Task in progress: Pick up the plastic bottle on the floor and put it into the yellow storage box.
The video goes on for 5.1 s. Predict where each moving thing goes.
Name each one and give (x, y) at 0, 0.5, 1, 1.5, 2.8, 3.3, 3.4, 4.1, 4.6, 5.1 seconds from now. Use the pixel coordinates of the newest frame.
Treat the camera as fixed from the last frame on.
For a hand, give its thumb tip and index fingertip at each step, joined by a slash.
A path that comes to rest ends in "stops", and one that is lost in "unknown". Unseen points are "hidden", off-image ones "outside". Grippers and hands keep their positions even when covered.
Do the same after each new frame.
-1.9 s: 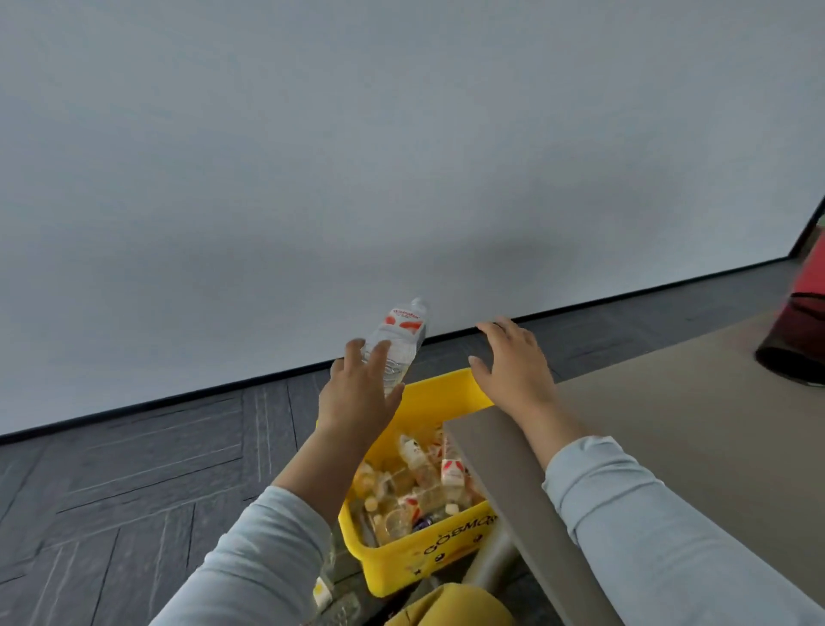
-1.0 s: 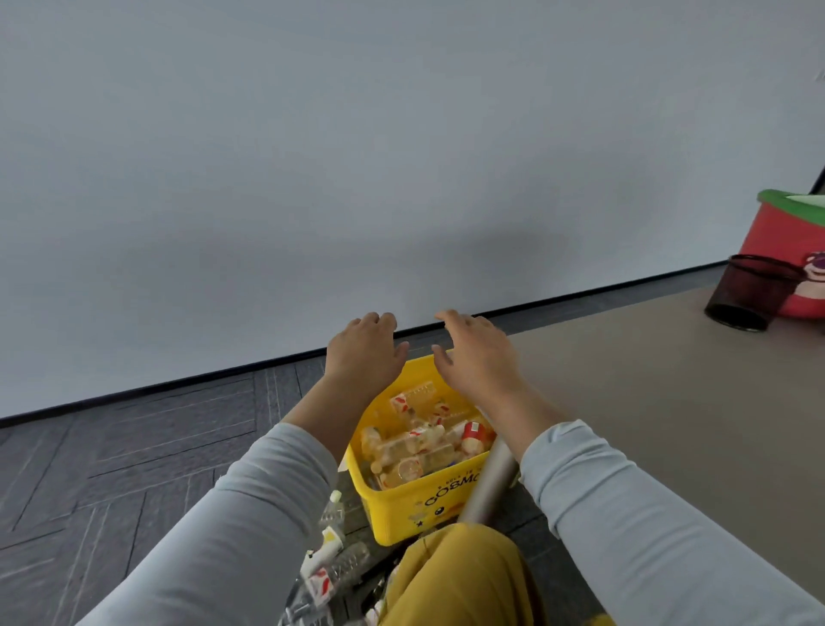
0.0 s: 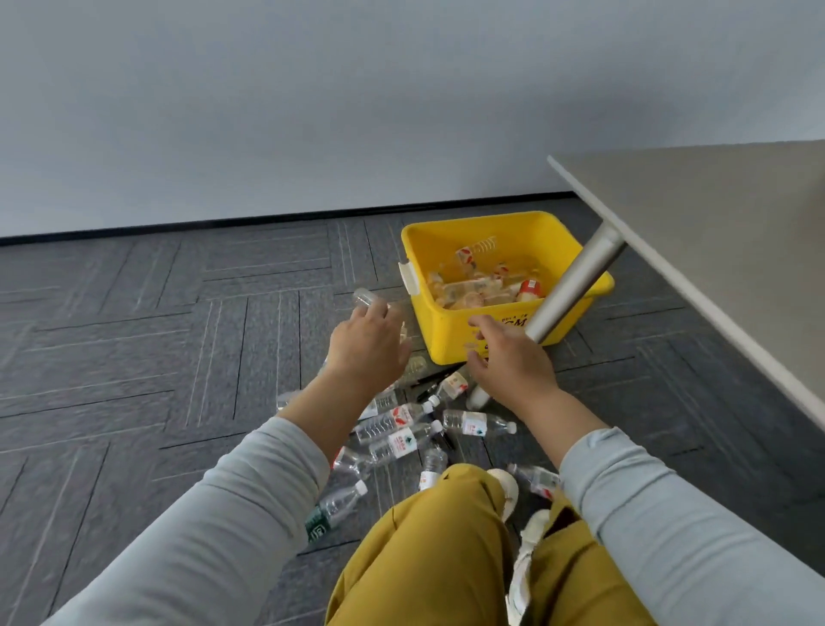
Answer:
clear bottle with white green-mountain label: (432, 470) (432, 470) (432, 470) (432, 470) (412, 435) (396, 451) (402, 449) (461, 366) (483, 275) (506, 275)
clear bottle with dark green label: (327, 514) (327, 514) (327, 514) (327, 514) (327, 514) (331, 521) (339, 514) (384, 340) (415, 300) (472, 247)
left hand: (411, 328)/(399, 304) (430, 400)/(417, 375) (417, 412)/(406, 394) (375, 437)/(365, 422) (346, 494)/(339, 465) (332, 522)/(338, 490) (344, 519)/(349, 480) (389, 348)/(365, 316) (419, 303)/(394, 272) (476, 238)/(453, 210)
right hand: (468, 341)/(468, 313) (491, 415)/(489, 388) (452, 430)/(452, 413) (421, 448)/(424, 429) (393, 436)/(415, 400) (378, 446)/(397, 407) (383, 444)/(401, 405) (425, 360)/(450, 321) (459, 284)/(479, 252) (495, 279)/(517, 250)

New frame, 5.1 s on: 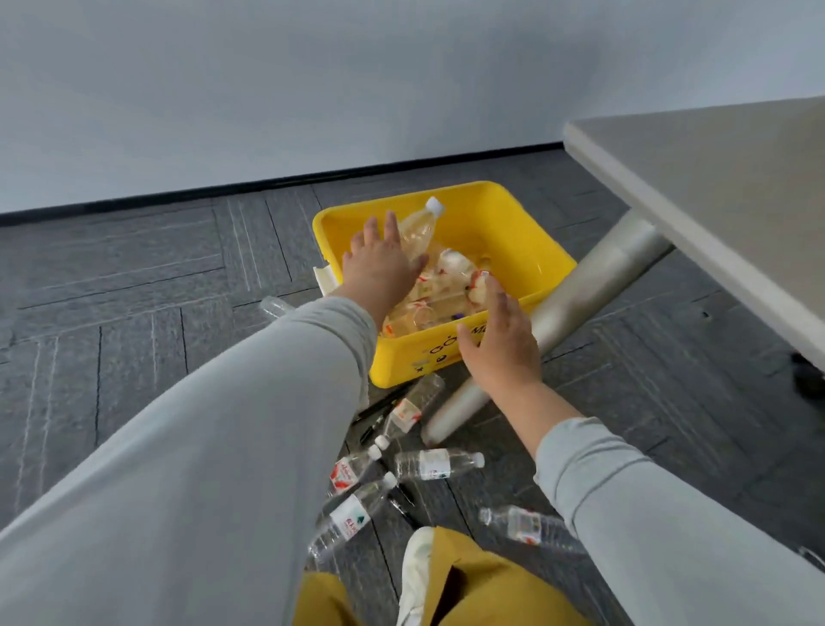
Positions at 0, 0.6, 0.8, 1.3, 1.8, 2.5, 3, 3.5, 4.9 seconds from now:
clear bottle with dark green label: (411, 240) (473, 286) stops
clear bottle with white green-mountain label: (349, 518) (349, 518) (349, 518) (347, 520) (333, 496) (297, 467) (341, 362) (408, 255) hidden
cola bottle with red label and black cap: (246, 554) (246, 554) (246, 554) (246, 554) (229, 558) (239, 559) (286, 407) (355, 272) (391, 322)
left hand: (425, 252)/(383, 206) (319, 435)/(305, 415) (293, 477)/(281, 453) (267, 544)/(263, 514) (234, 547)/(243, 508) (243, 570)/(245, 526) (288, 424)/(267, 389) (360, 296)/(326, 269) (447, 481)/(442, 451)
right hand: (461, 320)/(491, 270) (371, 429)/(382, 392) (361, 460)/(363, 425) (368, 528)/(343, 494) (343, 524)/(353, 486) (297, 495)/(319, 463) (328, 392)/(365, 363) (411, 272)/(448, 237) (498, 527)/(519, 504)

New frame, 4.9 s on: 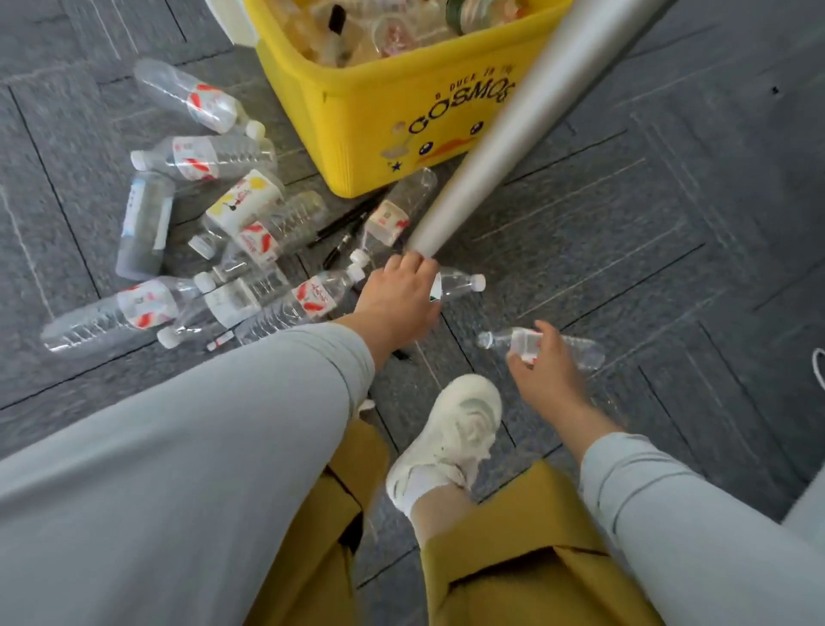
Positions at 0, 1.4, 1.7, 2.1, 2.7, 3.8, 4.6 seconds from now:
capless clear bottle with red-and-white label: (543, 347) (500, 341) (486, 328) (457, 328) (307, 128) hidden hidden
clear bottle with white green-mountain label: (438, 285) (426, 286) (425, 300) (383, 255) outside hidden hidden
left hand: (441, 295)/(432, 258) (417, 310)/(420, 260) (410, 322)/(413, 278) (373, 288)/(361, 223) (84, 2)/outside outside (196, 265)/(180, 239)
right hand: (509, 347)/(536, 319) (472, 338)/(494, 304) (464, 326)/(490, 297) (435, 284)/(464, 251) (198, 12)/outside outside (326, 234)/(334, 203)

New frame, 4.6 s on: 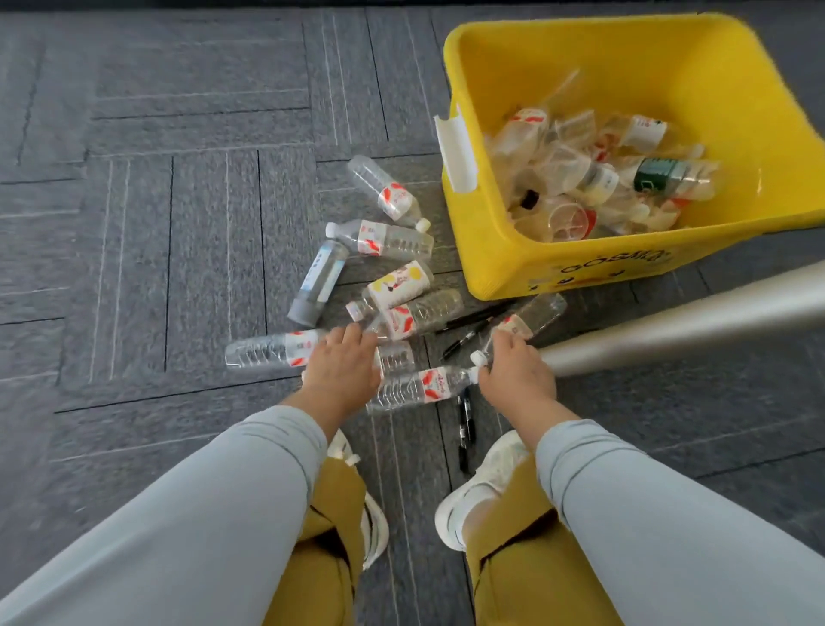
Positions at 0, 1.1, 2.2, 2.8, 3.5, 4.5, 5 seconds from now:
clear bottle with red-and-white label: (421, 386) (423, 349) (420, 251) outside (795, 59) hidden hidden
clear bottle with plain white label: (384, 359) (384, 359) (372, 297) (451, 105) (602, 115) (583, 142) (583, 142)
left hand: (379, 361)/(370, 333) (331, 364)/(329, 331) (351, 330)/(344, 270) (449, 112)/(419, 26) (719, 30)/outside (314, 302)/(300, 274) (293, 352)/(286, 307)
right hand: (483, 363)/(494, 335) (439, 379)/(448, 343) (420, 296)/(455, 259) (683, 59)/outside (794, 78)/outside (382, 296)/(396, 267) (350, 313)/(360, 289)

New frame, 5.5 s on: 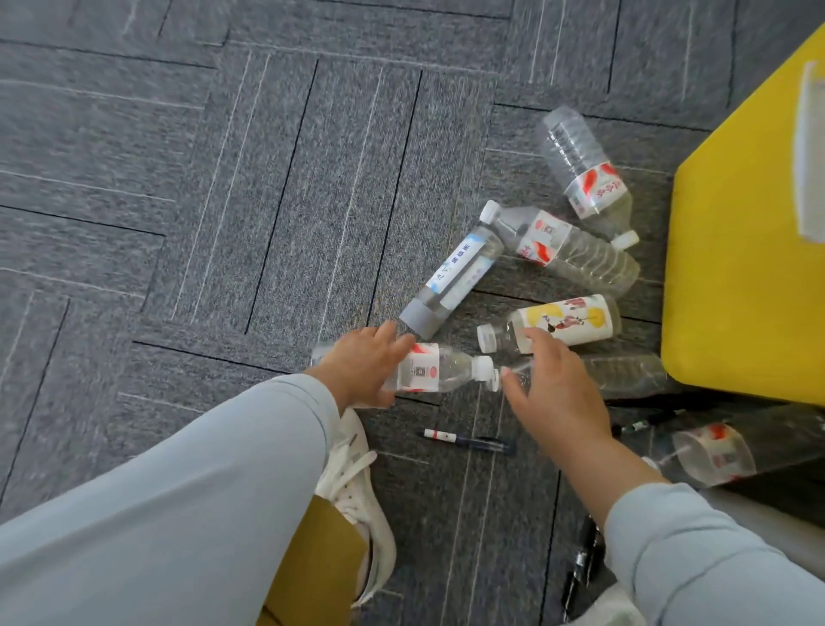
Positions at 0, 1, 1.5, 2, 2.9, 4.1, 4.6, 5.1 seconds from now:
clear bottle with red-and-white label: (406, 367) (445, 301) outside hidden hidden hidden hidden hidden
clear bottle with red-and-white label: (577, 377) (549, 382) outside hidden hidden hidden hidden hidden
bottle with yellow-and-white cartoon label: (559, 323) (559, 323) (559, 323) (559, 323) (559, 323) (559, 323) (548, 343) (555, 299)
bottle with pale blue label and grey cap: (452, 281) (452, 281) (452, 281) (452, 281) (452, 281) (452, 281) (452, 281) (465, 266)
left hand: (402, 387)/(416, 328) (440, 328)/(433, 258) (605, 128)/outside unknown
right hand: (506, 362)/(525, 322) (531, 394)/(527, 346) (790, 331)/outside unknown

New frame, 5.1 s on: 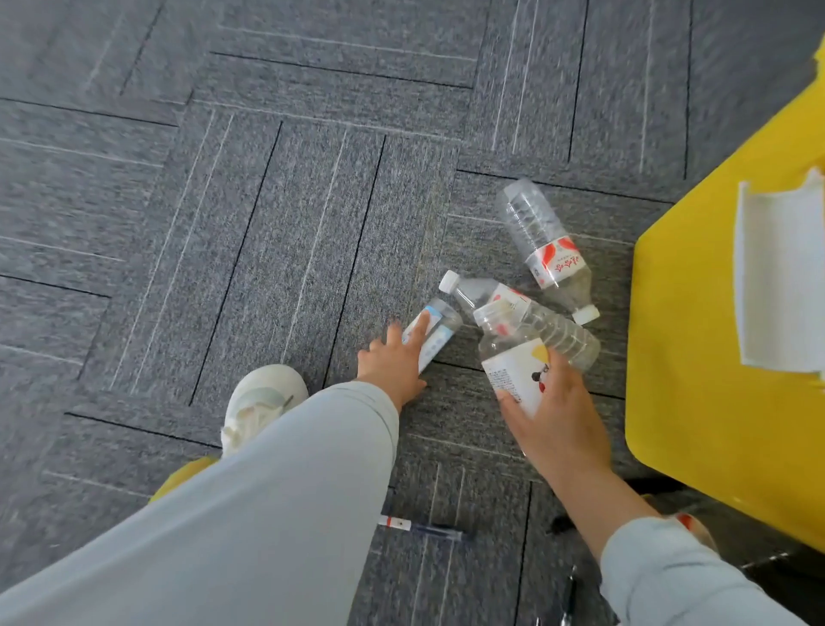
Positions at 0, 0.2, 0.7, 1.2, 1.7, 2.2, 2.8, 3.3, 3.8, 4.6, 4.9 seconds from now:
bottle with yellow-and-white cartoon label: (520, 369) (525, 378) (612, 330) outside outside stops
bottle with pale blue label and grey cap: (425, 338) (430, 336) (477, 242) outside outside outside stops
clear bottle with red-and-white label: (690, 529) (690, 529) (690, 529) (690, 529) (690, 529) (690, 529) (690, 529) (690, 542) (655, 551) outside (617, 568)
left hand: (422, 376)/(420, 308) (431, 372)/(429, 303) (490, 325)/(511, 161) unknown
right hand: (502, 388)/(549, 344) (510, 397)/(557, 348) (758, 484)/outside unknown

